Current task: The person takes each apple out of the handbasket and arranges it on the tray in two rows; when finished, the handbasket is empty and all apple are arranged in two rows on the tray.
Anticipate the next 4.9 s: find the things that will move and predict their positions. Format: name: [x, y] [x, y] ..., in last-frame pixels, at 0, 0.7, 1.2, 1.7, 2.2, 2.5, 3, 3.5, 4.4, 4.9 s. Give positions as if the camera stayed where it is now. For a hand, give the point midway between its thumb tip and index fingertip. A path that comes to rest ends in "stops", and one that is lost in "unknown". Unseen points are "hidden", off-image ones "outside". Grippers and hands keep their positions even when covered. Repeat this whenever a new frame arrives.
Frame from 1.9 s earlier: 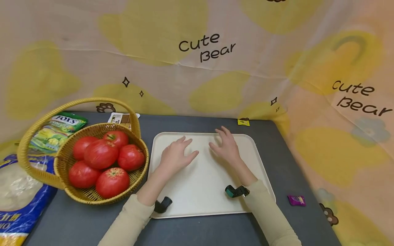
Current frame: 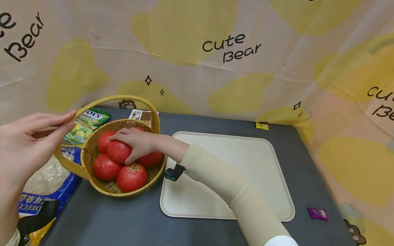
red apple: [120, 150] [133, 145] [176, 140] [189, 143] stops
right hand: [114, 152] [126, 145] [170, 140] [186, 142] [185, 141] [187, 143] [188, 142] [187, 133] [143, 152] [142, 155]

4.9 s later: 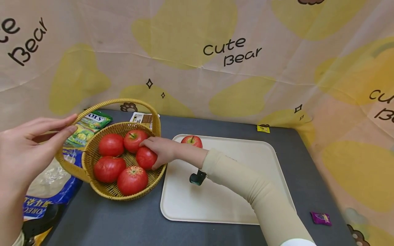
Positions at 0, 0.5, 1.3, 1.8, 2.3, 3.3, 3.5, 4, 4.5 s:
red apple: [147, 157] [148, 155] [204, 149] [225, 149] [220, 150] stops
right hand: [143, 158] [144, 155] [200, 149] [219, 148] [215, 149] [214, 147] [214, 144] [184, 143] [137, 164]

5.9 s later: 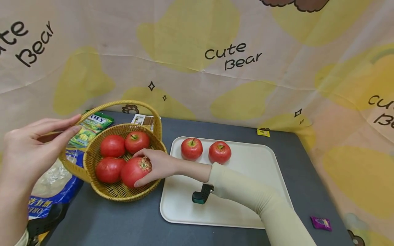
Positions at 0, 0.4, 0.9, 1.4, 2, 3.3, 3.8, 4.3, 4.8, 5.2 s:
red apple: [136, 172] [165, 163] [216, 161] [245, 162] [252, 154] [249, 156] stops
right hand: [132, 171] [163, 158] [214, 158] [243, 158] [252, 149] [245, 155] [246, 153] [238, 149] [194, 144] [155, 150]

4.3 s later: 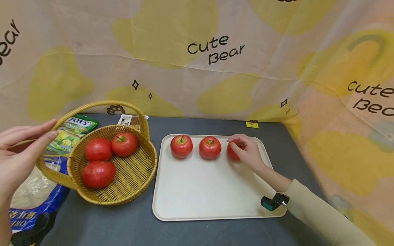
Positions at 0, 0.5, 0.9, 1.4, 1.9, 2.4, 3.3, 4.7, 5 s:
red apple: [98, 174] [98, 174] [98, 174] [98, 174] [97, 175] [106, 178] [142, 164] [182, 182] [181, 181]
right hand: [227, 143] [183, 142] [142, 150] [104, 163] [97, 172] [102, 175] [138, 162] [176, 182] [176, 181]

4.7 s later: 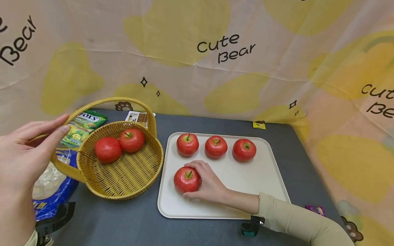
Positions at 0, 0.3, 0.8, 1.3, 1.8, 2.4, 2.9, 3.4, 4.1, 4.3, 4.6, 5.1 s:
red apple: [132, 140] [132, 140] [132, 140] [132, 140] [130, 140] [128, 142] [130, 145] [136, 150] [192, 157] [206, 159] [220, 171] [220, 179]
right hand: [181, 181] [182, 179] [181, 167] [151, 153] [126, 140] [124, 142] [125, 145] [132, 150] [187, 157] [201, 159] [214, 171] [215, 180]

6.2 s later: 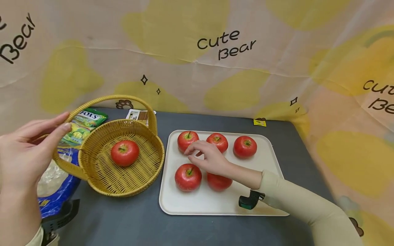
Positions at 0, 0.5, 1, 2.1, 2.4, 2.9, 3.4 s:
red apple: [125, 153] [125, 153] [122, 151] [143, 149] [170, 148] [231, 150] hidden
right hand: [184, 157] [148, 149] [120, 149] [140, 151] [165, 150] [217, 152] unknown

